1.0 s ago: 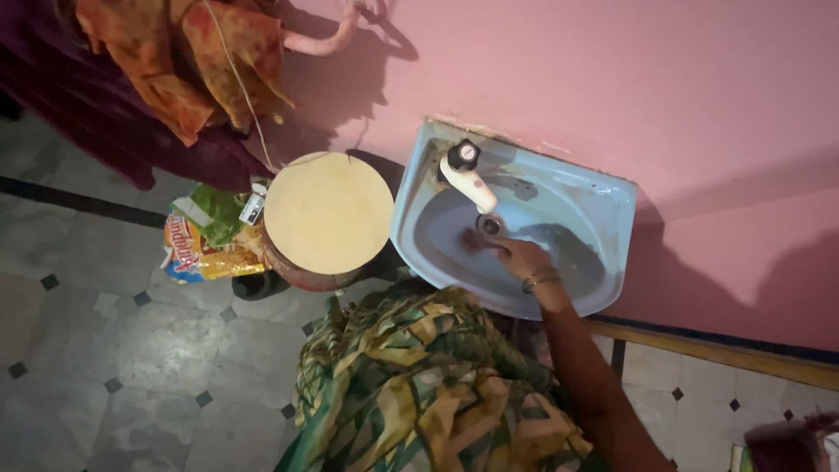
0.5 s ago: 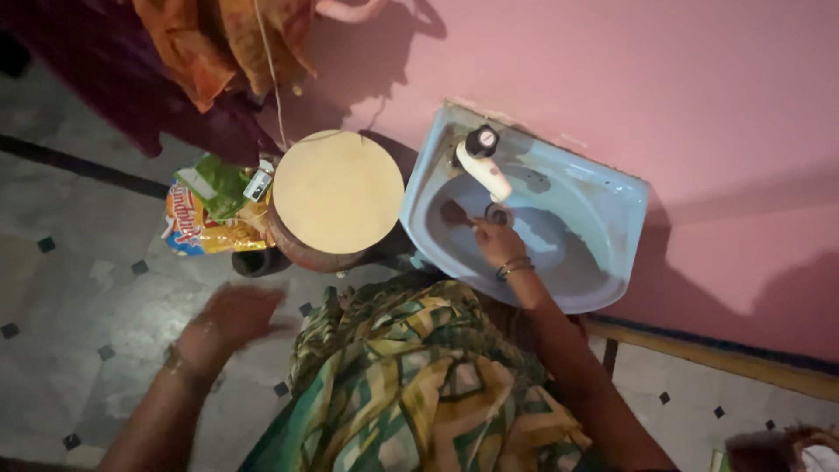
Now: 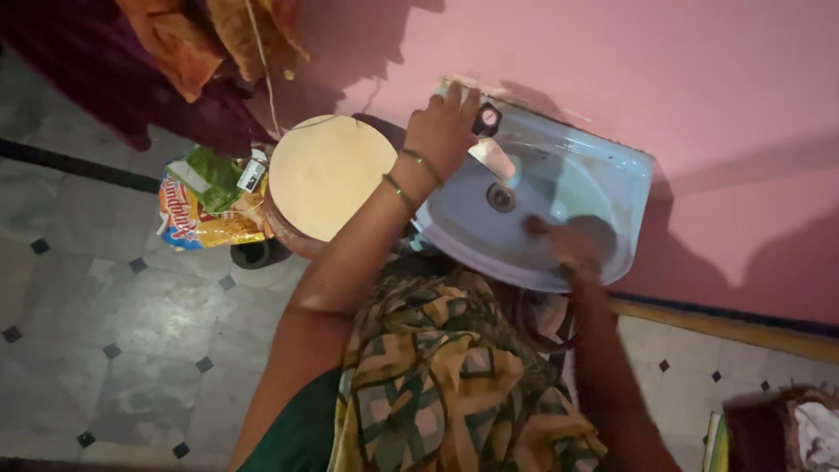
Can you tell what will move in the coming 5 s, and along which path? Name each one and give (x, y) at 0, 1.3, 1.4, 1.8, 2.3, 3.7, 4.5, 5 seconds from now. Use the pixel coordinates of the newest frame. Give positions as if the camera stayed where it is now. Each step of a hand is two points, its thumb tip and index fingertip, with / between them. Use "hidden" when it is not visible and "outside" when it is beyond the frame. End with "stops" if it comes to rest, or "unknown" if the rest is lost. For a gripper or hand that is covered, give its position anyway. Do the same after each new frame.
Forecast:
small dark red scrub brush: (541, 228) (507, 218) (460, 211) (547, 214) (454, 220) (462, 213) (498, 204) (467, 230)
left hand: (473, 141)/(473, 90) (478, 129)/(485, 107) (472, 134)/(487, 109) (470, 145)/(482, 110) (469, 133)/(480, 110) (468, 126)/(469, 106) stops
right hand: (532, 235)/(517, 222) (515, 216)/(509, 219) (473, 216)/(476, 214) (555, 212)/(548, 200) (474, 227)/(467, 219) (472, 219)/(470, 217) (504, 203)/(502, 199) (486, 235)/(477, 230)

